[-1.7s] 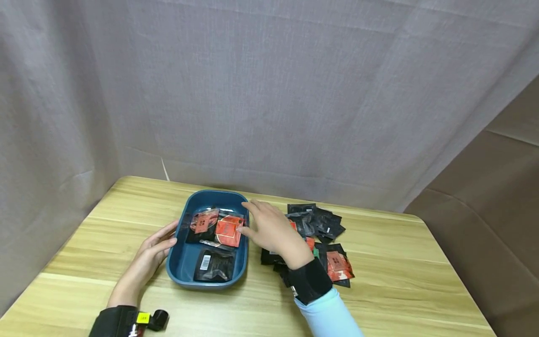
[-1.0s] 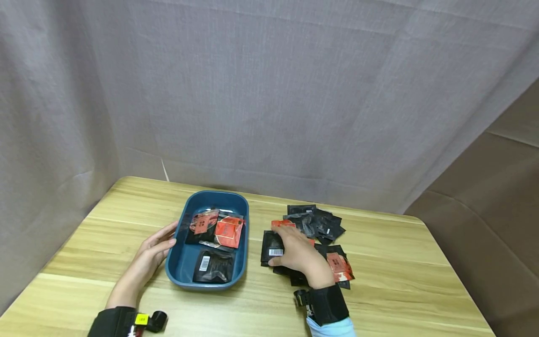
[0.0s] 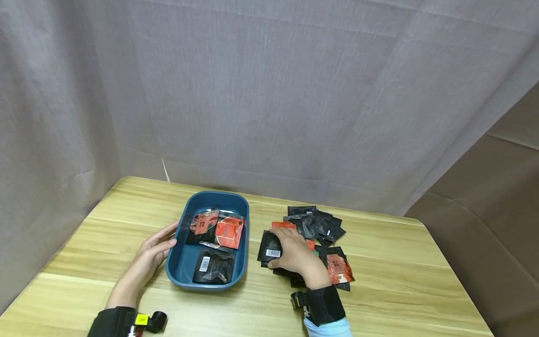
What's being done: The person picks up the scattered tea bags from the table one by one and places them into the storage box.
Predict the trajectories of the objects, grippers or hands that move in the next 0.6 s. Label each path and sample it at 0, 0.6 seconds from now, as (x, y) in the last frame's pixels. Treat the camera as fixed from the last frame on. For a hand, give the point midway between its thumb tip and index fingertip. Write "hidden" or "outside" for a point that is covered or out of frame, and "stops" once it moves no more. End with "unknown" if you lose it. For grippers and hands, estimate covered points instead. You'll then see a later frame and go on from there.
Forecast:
black tea bag with barcode: (270, 247) (268, 233)
right hand: (278, 245) (274, 230)

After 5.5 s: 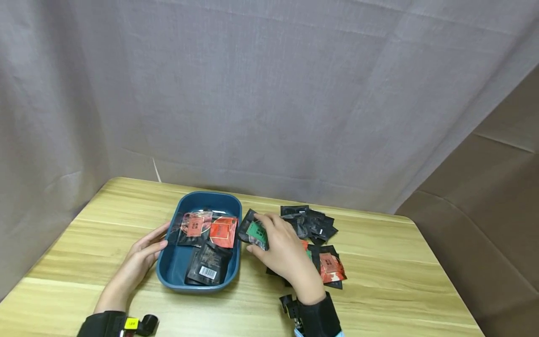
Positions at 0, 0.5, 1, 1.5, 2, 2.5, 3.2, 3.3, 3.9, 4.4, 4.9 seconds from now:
green and black tea bag: (255, 231) (225, 236) (190, 250) (184, 255) (195, 266) stops
red and black tea bag: (281, 230) (281, 230) (281, 230) (281, 230) (281, 230) (281, 230) (272, 231) (272, 232) (272, 233) (269, 236) (267, 237)
right hand: (260, 230) (232, 233) (198, 252) (193, 255) (205, 246) (246, 222) (275, 230) (277, 231) (281, 234) (279, 237) (277, 233)

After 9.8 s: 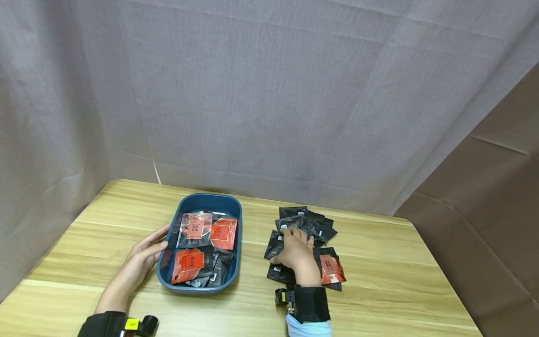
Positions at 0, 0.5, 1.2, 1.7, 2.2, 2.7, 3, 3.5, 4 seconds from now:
black tea bag with barcode: (275, 245) (275, 245) (271, 243) (269, 230) (245, 232) (213, 240) (197, 248) (186, 253) (186, 263)
right hand: (285, 242) (283, 245) (281, 242) (280, 231) (255, 232) (224, 242) (208, 250) (196, 255) (198, 254)

